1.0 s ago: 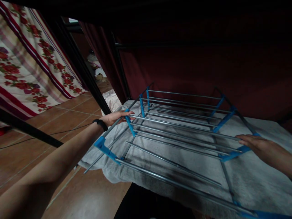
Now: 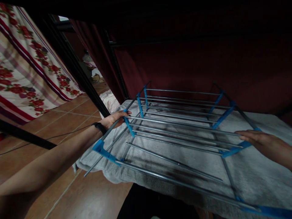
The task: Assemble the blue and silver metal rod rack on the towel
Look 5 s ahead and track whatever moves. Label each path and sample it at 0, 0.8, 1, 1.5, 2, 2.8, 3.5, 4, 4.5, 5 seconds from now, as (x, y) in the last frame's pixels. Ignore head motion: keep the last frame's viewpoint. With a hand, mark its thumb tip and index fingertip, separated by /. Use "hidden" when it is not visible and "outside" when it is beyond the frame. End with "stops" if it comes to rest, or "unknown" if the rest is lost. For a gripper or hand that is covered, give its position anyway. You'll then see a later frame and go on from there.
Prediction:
left hand: (130, 117)/(130, 113) (129, 118)/(130, 114) (129, 118)/(129, 114) (129, 117)/(130, 115) (128, 121)/(131, 113) (129, 121)/(130, 120) (129, 119)/(130, 118) (125, 119)/(128, 108) unknown

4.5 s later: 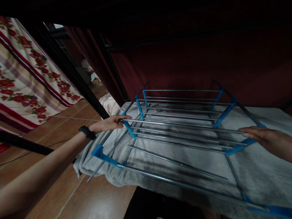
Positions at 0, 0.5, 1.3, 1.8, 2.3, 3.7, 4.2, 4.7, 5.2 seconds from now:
blue and silver metal rod rack: (176, 131) (176, 131) (177, 131) (176, 130) (176, 130) (171, 129) stops

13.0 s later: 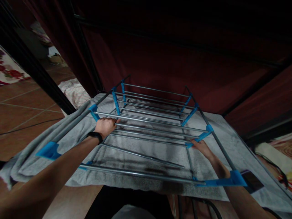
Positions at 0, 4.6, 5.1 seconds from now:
loose silver metal rod: (142, 156) (142, 156) (136, 161)
left hand: (117, 122)/(113, 125) (131, 151)/(136, 148) (132, 161)/(133, 158)
right hand: (190, 141)/(192, 144) (200, 148)/(199, 144) (212, 177)/(210, 173)

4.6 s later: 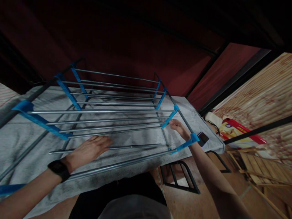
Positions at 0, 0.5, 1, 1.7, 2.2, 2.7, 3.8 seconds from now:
loose silver metal rod: (109, 148) (111, 154) (100, 143) (111, 152) (108, 156) (93, 147) (102, 152)
loose silver metal rod: (30, 150) (30, 150) (30, 150) (30, 150) (30, 150) (30, 150) (7, 156)
left hand: (106, 148)/(111, 144) (109, 158)/(110, 155) (106, 145)/(109, 145) (117, 157)/(118, 151) (118, 158)/(118, 153) (110, 145)/(109, 145) outside
right hand: (170, 126)/(170, 123) (181, 145)/(179, 143) (179, 152)/(180, 151) (186, 148)/(188, 139) (190, 148)/(191, 139) (185, 178)/(184, 177) (145, 155)/(142, 150)

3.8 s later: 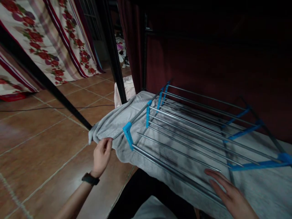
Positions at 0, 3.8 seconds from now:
loose silver metal rod: (132, 122) (152, 156)
left hand: (114, 141)/(115, 142) (146, 160)/(146, 156)
right hand: (211, 185)/(205, 174) (230, 183)/(227, 175)

